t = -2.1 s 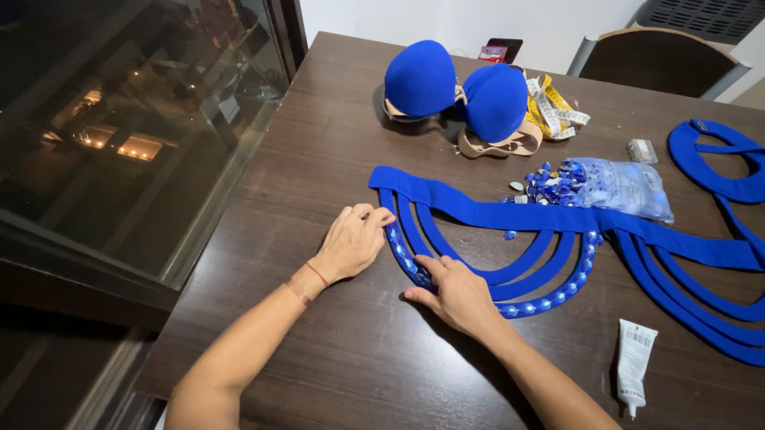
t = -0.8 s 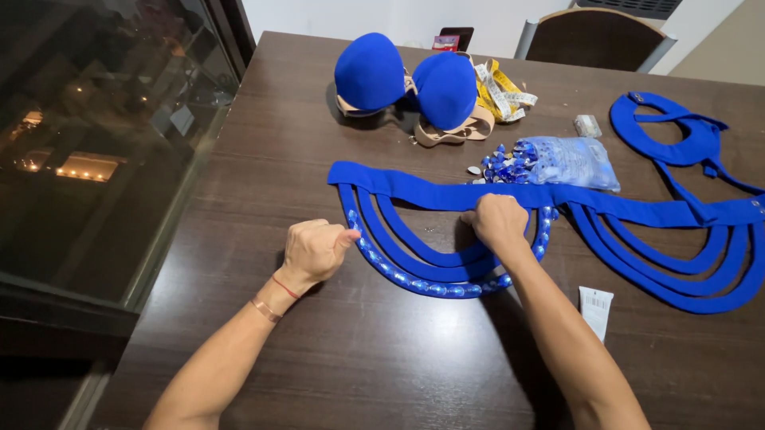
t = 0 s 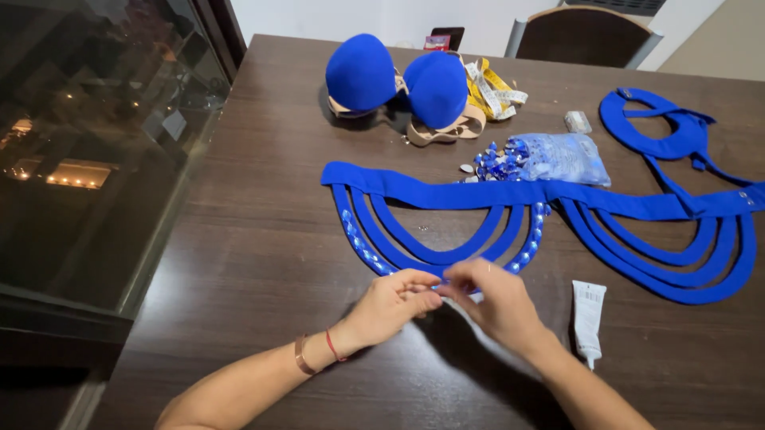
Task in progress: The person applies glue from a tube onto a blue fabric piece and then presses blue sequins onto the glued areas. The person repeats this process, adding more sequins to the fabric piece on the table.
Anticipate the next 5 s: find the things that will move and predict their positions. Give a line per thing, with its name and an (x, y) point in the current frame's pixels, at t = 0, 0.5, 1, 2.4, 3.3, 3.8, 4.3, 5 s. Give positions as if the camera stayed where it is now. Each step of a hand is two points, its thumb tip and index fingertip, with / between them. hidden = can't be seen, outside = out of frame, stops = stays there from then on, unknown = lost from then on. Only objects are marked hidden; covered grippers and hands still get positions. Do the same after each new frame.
glue tube: (587, 320) (587, 320) (600, 313) (526, 338) (531, 341) (534, 341) (545, 300) (578, 312)
blue teardrop sequin with silver back: (438, 288) (455, 327) (439, 295) (447, 309) (445, 308) (443, 307) (443, 306) (408, 274)
left hand: (440, 301)/(437, 282) (457, 336)/(459, 328) (440, 303)/(441, 289) (445, 319)/(449, 302) (444, 318)/(447, 301) (444, 316)/(446, 299) (441, 314)/(445, 298) (407, 279)/(413, 267)
right hand: (443, 291)/(444, 275) (500, 341)/(521, 291) (602, 318)/(599, 305) (484, 329)/(501, 324) (488, 327)/(495, 325) (491, 328)/(495, 328) (519, 307)/(529, 278) (579, 312)/(623, 282)

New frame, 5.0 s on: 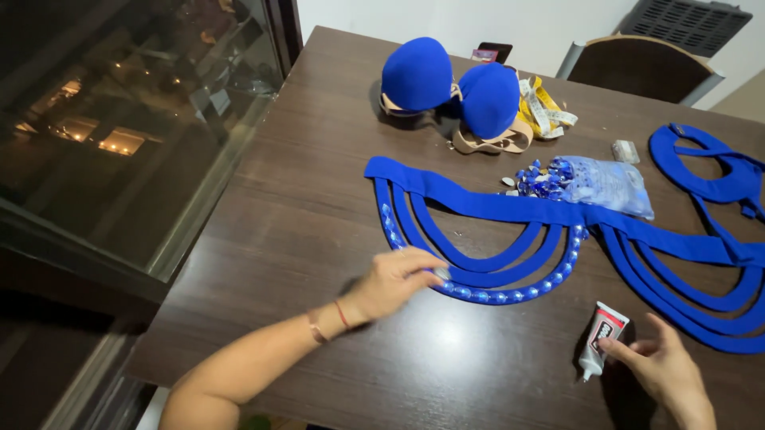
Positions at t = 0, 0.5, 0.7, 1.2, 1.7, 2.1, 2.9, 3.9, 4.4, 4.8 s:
blue teardrop sequin with silver back: (441, 274) hidden hidden hidden hidden hidden (388, 198) stops
blue teardrop sequin with silver back: (508, 182) (508, 182) (508, 182) (508, 182) (508, 182) (508, 182) (508, 182) hidden hidden (520, 331)
left hand: (439, 278)/(446, 268) (386, 196)/(378, 201) (385, 195)/(377, 201) (386, 197)/(378, 203) (385, 196)/(379, 204) (386, 193)/(379, 203) (377, 212)/(384, 200) (504, 175)/(509, 184) (518, 175)/(521, 172) (517, 332)/(521, 331)
right hand: (602, 340)/(652, 317) (608, 316)/(665, 294) (606, 318)/(667, 295) (604, 320)/(665, 295) (602, 320)/(666, 294) (602, 322)/(669, 294) (603, 321)/(667, 293) (582, 339)/(630, 318) (620, 346)/(616, 326) (600, 330)/(588, 320)

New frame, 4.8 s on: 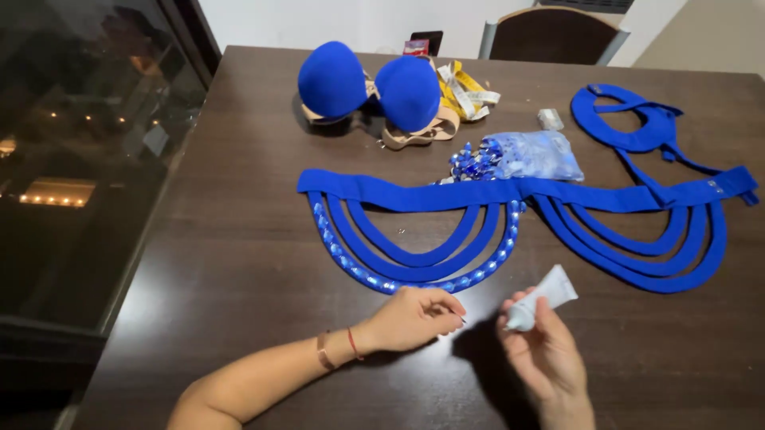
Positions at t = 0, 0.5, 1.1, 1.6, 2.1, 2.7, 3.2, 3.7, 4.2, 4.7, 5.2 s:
glue tube: (539, 300) (500, 304) (538, 330) (524, 347) (527, 350) (527, 356) (529, 355) (568, 315) (584, 315) stops
blue teardrop sequin with silver back: (461, 320) (455, 316) (446, 311) (449, 315) (449, 313) (448, 312) (446, 310) (419, 288) hidden hidden hidden
left hand: (459, 322)/(464, 320) (455, 332)/(464, 311) (447, 323)/(452, 304) (448, 326)/(455, 307) (447, 325)/(453, 307) (446, 324)/(451, 305) (445, 322)/(450, 303) (421, 294)/(426, 282) (311, 199)/(306, 203) (324, 200)/(315, 204) (327, 198)/(311, 204)
right hand: (540, 301)/(529, 293) (500, 305)/(485, 299) (496, 320)/(515, 314) (481, 332)/(497, 325) (483, 327)/(498, 325) (481, 332)/(495, 332) (487, 331)/(499, 331) (549, 319)/(595, 284) (580, 312)/(648, 289) (576, 308)/(646, 290) (574, 309)/(643, 288)

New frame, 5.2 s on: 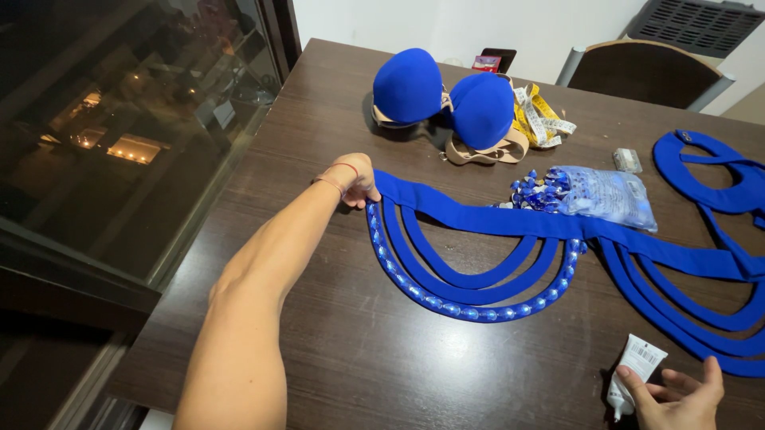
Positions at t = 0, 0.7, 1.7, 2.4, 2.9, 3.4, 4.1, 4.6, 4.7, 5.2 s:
left hand: (380, 199)/(365, 201) (368, 198)/(366, 205) (362, 189)/(360, 187) (368, 202)/(371, 198) (357, 189)/(365, 175) (354, 198)/(373, 169) (356, 199)/(372, 172) (357, 198)/(371, 172) (357, 198)/(372, 172) (366, 203)/(377, 197)
right hand: (624, 365)/(711, 361) (624, 365)/(714, 359) (411, 203)/(406, 193) (394, 200)/(383, 194) (391, 203)/(389, 195) (370, 237)/(387, 208) (366, 200)/(375, 196) (366, 205)/(373, 195) (364, 203)/(373, 193) (368, 222)/(381, 216)

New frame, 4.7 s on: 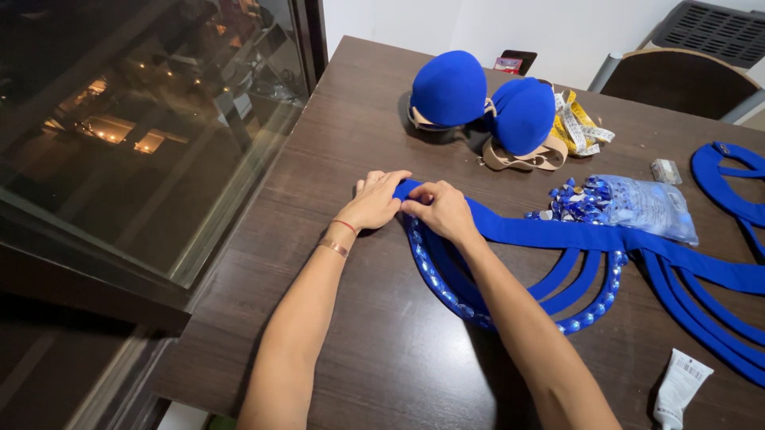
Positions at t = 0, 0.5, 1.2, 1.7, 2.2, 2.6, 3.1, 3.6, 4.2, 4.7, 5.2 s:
left hand: (395, 202)/(409, 175) (405, 207)/(416, 202) (405, 207)/(415, 205) (407, 207)/(416, 206) (414, 193)/(400, 190) (445, 306)/(447, 271) (488, 315)/(493, 314) (480, 310)/(494, 312) (516, 321)/(523, 328) (515, 321)/(532, 325) (509, 327)/(523, 329)
right hand: (403, 207)/(411, 197) (407, 227)/(420, 220) (410, 227)/(418, 223) (423, 218)/(425, 212) (463, 300)/(469, 296) (636, 291)/(641, 278) (623, 273)/(627, 267) (620, 264)/(624, 256) (615, 286)/(622, 269) (604, 296)/(615, 278) (625, 280)/(619, 271)

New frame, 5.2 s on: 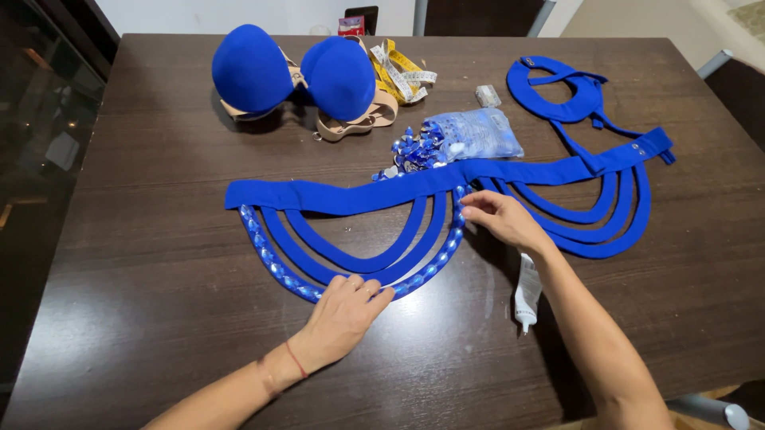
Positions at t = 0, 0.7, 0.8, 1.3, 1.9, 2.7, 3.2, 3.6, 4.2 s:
left hand: (370, 299)/(383, 296) (386, 315)/(391, 309) (392, 309)/(400, 301) (393, 308)/(400, 302) (394, 312)/(390, 311) (385, 319)/(381, 316) (383, 317)/(376, 322) (368, 328)/(362, 321) (362, 324)/(354, 329)
right hand: (463, 212)/(461, 205) (425, 280)/(425, 274) (419, 283)/(422, 281) (422, 282)/(425, 282) (407, 298)/(412, 294) (395, 307)/(398, 300) (396, 309)/(398, 303) (385, 320)/(388, 306) (378, 317)/(380, 311)

